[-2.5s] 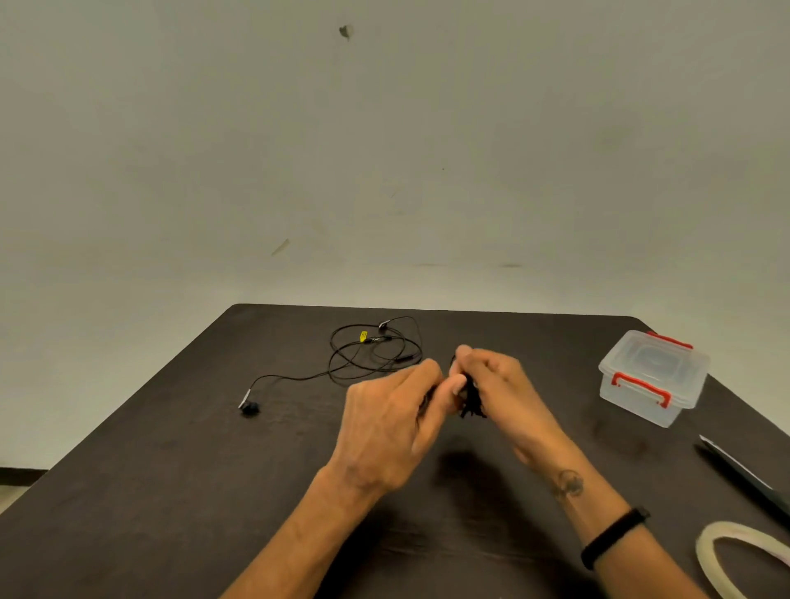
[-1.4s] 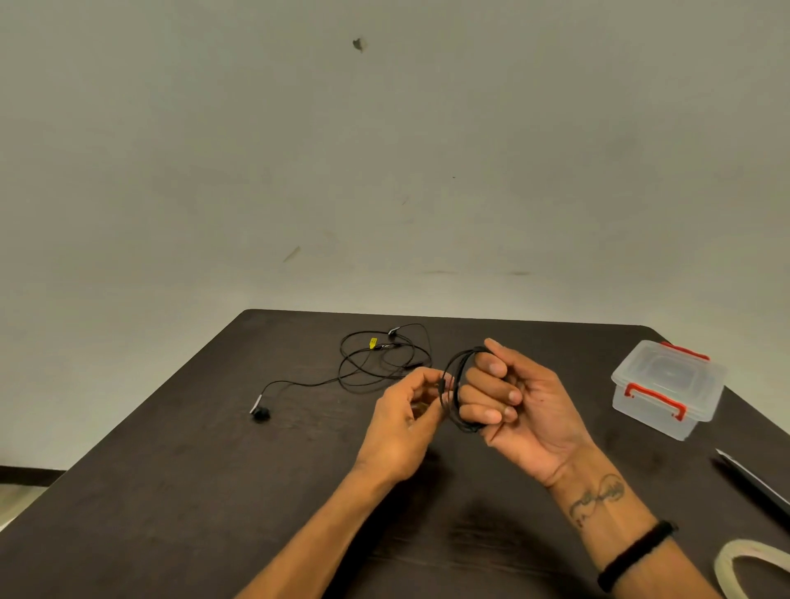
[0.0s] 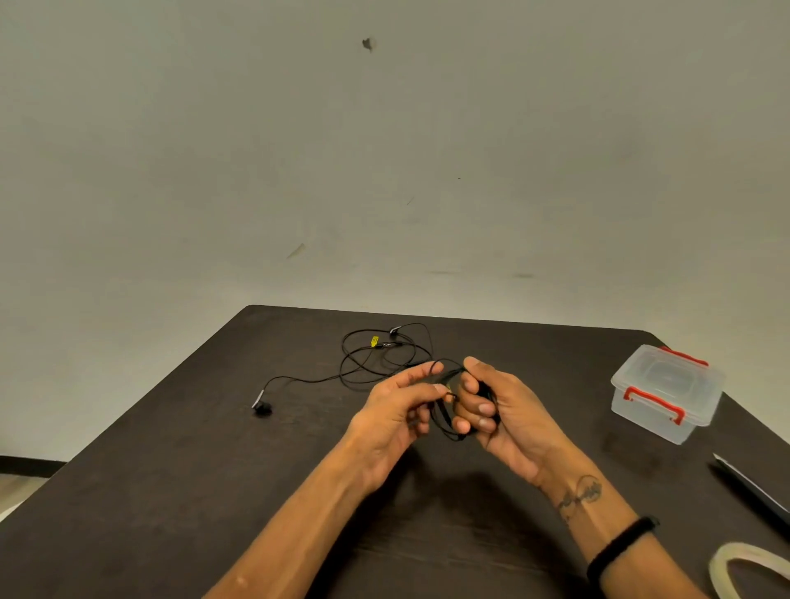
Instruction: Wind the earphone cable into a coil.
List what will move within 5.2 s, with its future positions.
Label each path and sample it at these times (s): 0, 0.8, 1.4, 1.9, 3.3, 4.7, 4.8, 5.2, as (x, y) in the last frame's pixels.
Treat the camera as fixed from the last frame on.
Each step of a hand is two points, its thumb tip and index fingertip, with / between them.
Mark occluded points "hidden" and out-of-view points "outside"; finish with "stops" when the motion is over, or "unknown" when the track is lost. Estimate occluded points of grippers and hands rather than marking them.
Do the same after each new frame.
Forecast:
black wired earphones: (457, 400) (465, 388) (471, 385) (484, 379) (469, 389) (460, 382) (460, 383) (457, 375)
left hand: (449, 394)/(446, 371) (454, 398)/(435, 362) (478, 434)/(472, 428) (439, 415)/(441, 408) (457, 411)/(469, 405) (434, 396)/(438, 401) (431, 395)/(429, 401) (418, 387)/(419, 389)
right hand: (464, 359)/(471, 389) (475, 350)/(481, 385) (488, 344)/(486, 380) (503, 338)/(513, 366) (486, 346)/(491, 375) (481, 360)/(470, 386) (483, 359)/(472, 385) (488, 358)/(470, 380)

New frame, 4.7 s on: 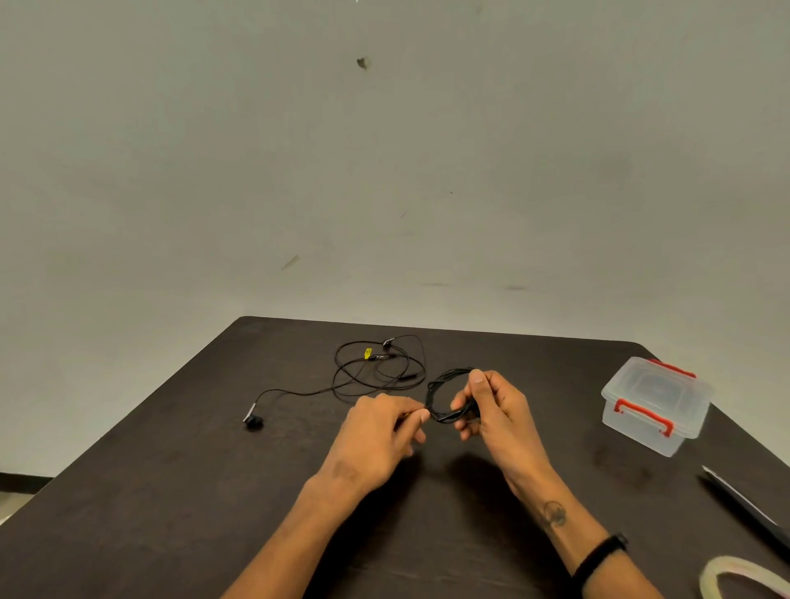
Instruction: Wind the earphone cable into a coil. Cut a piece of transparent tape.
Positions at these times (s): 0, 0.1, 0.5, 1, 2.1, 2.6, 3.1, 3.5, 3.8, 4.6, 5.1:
black wired earphones: (452, 395) (452, 396) (450, 388) (440, 386) (417, 411) (413, 433) (416, 444) (416, 444) (417, 446) (204, 536) (197, 553)
left hand: (426, 410)/(430, 414) (423, 408)/(421, 414) (411, 400)/(412, 402) (414, 394)/(426, 395) (393, 393)/(392, 387) (391, 409)/(392, 404) (389, 399)/(394, 404) (394, 394)/(387, 400) (413, 421)/(409, 410) (181, 502)/(190, 492) (186, 500)/(203, 474)
right hand: (473, 373)/(462, 399) (475, 373)/(464, 398) (479, 371)/(462, 393) (463, 378)/(443, 398) (427, 411)/(433, 399) (430, 426)/(430, 431) (445, 414)/(447, 430) (431, 417)/(442, 428) (421, 432)/(439, 432) (235, 514)/(236, 523) (289, 492)/(300, 512)

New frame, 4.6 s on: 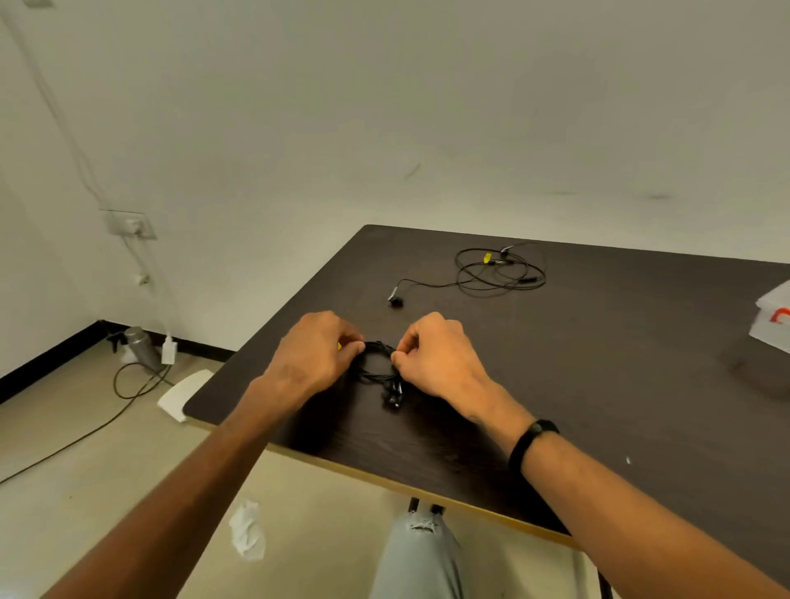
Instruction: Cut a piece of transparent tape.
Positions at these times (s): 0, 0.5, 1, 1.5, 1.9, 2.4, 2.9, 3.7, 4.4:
roll of transparent tape: outside outside outside outside outside outside (774, 429) (702, 359) (763, 367)
black-handled scissors: outside outside outside outside outside outside (749, 372) (675, 331) (741, 411)
left hand: (361, 341)/(363, 338) (377, 331)/(382, 319) (664, 427)/(669, 408) outside outside outside (737, 376)/(753, 384) (638, 353)/(642, 363) (643, 360)/(635, 357)
right hand: (398, 356)/(399, 362) (443, 343)/(449, 361) (688, 433)/(679, 428) outside outside outside (782, 455)/outside (684, 362)/(714, 327) outside

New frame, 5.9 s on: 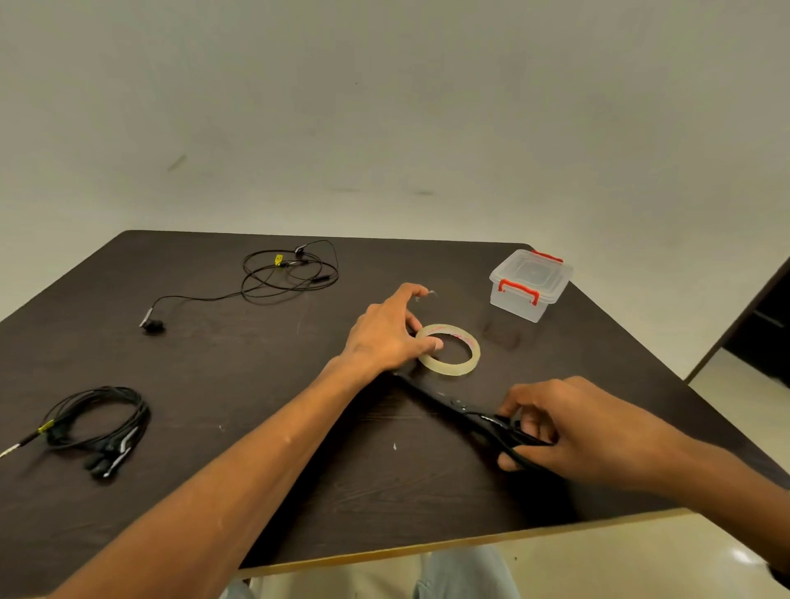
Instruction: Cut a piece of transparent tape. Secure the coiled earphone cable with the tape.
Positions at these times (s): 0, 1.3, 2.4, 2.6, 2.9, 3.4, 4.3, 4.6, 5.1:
black wired earphones: (96, 424) (96, 424) (96, 424) (96, 424) (96, 424) (96, 424) (129, 414) (123, 416) (179, 347)
roll of transparent tape: (447, 350) (544, 354) (556, 355) (556, 356) (559, 357) stops
black-handled scissors: (479, 421) (574, 409) stops
small piece of transparent tape: (431, 294) (493, 299) (485, 294) (487, 303) (467, 324) (336, 379) (109, 383) (95, 389) (161, 319)
left hand: (446, 343)/(428, 292) (505, 356)/(502, 293) (490, 341)/(486, 289) (487, 342)/(485, 302) (464, 350)/(466, 333) (335, 397)/(347, 374) (105, 395)/(114, 381) (91, 385)/(98, 378) (153, 333)/(160, 309)
right hand: (498, 465)/(496, 430) (551, 384)/(543, 349) (556, 382)/(561, 367) (557, 381)/(563, 360) (502, 361)/(512, 335) (343, 369)/(342, 366) (106, 381)/(129, 378) (97, 395)/(119, 383) (163, 319)/(180, 311)

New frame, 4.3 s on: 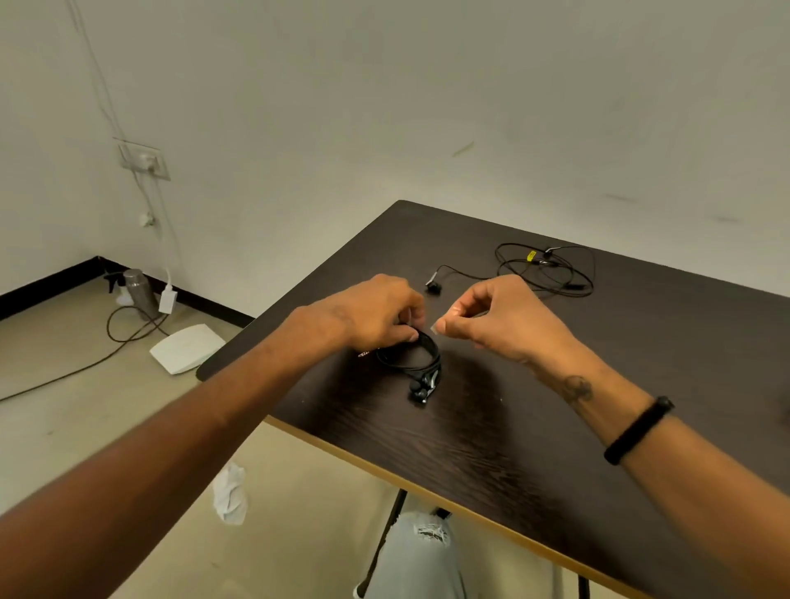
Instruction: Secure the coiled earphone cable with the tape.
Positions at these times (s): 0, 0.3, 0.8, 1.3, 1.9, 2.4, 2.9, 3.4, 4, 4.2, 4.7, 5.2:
black wired earphones: (411, 354) (413, 355) (491, 318) (661, 305) (641, 327) (646, 338) (649, 340) (645, 340) (656, 327) (660, 333) (665, 328) (658, 313)
small piece of transparent tape: (434, 329) (418, 329) (500, 291) (689, 274) (692, 300) (680, 310) (682, 310) (675, 309) (698, 290) (700, 297) (703, 290) (690, 272)
left hand: (414, 335)/(417, 325) (412, 324)/(415, 319) (495, 301)/(497, 282) (680, 277)/(681, 267) (661, 303)/(667, 297) (664, 310)/(669, 304) (676, 314)/(674, 302) (669, 312)/(666, 295) (673, 284)/(681, 280) (677, 294)/(686, 289) (680, 288)/(680, 283) (667, 278)/(667, 271)
right hand: (433, 326)/(450, 330) (418, 334)/(435, 331) (502, 292)/(519, 289) (688, 278)/(705, 274) (705, 293)/(703, 301) (685, 318)/(696, 314) (681, 318)/(694, 312) (671, 317)/(687, 312) (714, 285)/(683, 296) (709, 287)/(679, 308) (743, 271)/(736, 275) (682, 304)/(695, 278)

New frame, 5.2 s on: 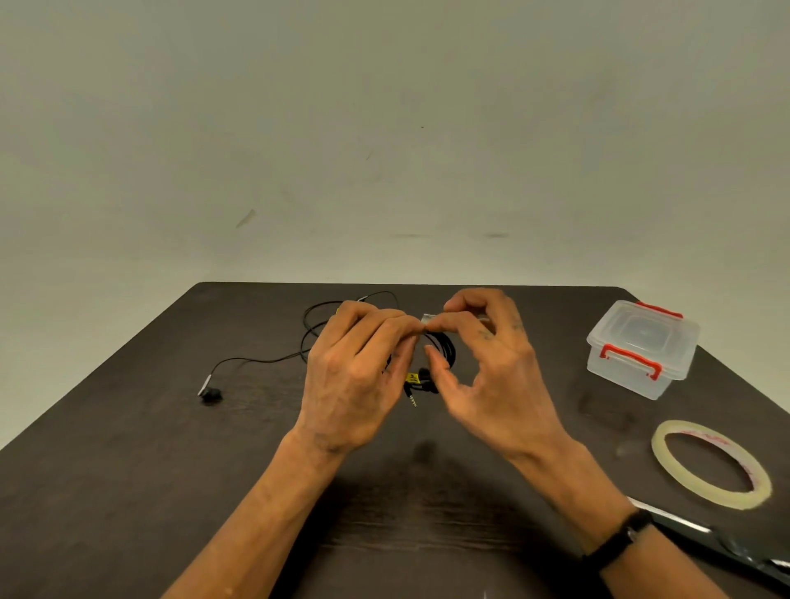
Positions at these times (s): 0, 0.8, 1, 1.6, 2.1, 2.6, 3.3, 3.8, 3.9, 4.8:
black wired earphones: (427, 361) (432, 376) (434, 376) (437, 377) (431, 370) (425, 371) (409, 356) (416, 362) (418, 362) (432, 352)
small piece of transparent tape: (428, 319) (434, 344) (437, 343) (439, 343) (432, 340) (426, 335) (417, 327) (409, 334) (410, 335) (432, 326)
left hand: (409, 331)/(409, 322) (419, 345)/(421, 334) (420, 347)/(422, 335) (423, 349)/(425, 337) (414, 348)/(420, 334) (414, 347)/(418, 329) (407, 333)/(402, 307) (408, 335)/(395, 317) (404, 337)/(399, 326) (405, 349)/(405, 350)
right hand: (434, 351)/(433, 323) (435, 374)/(432, 360) (432, 362)/(437, 361) (436, 348)/(457, 348) (433, 344)/(451, 344) (425, 344)/(429, 334) (422, 363)/(433, 336) (443, 353)/(449, 345) (443, 354)/(450, 345) (457, 348)/(463, 344)

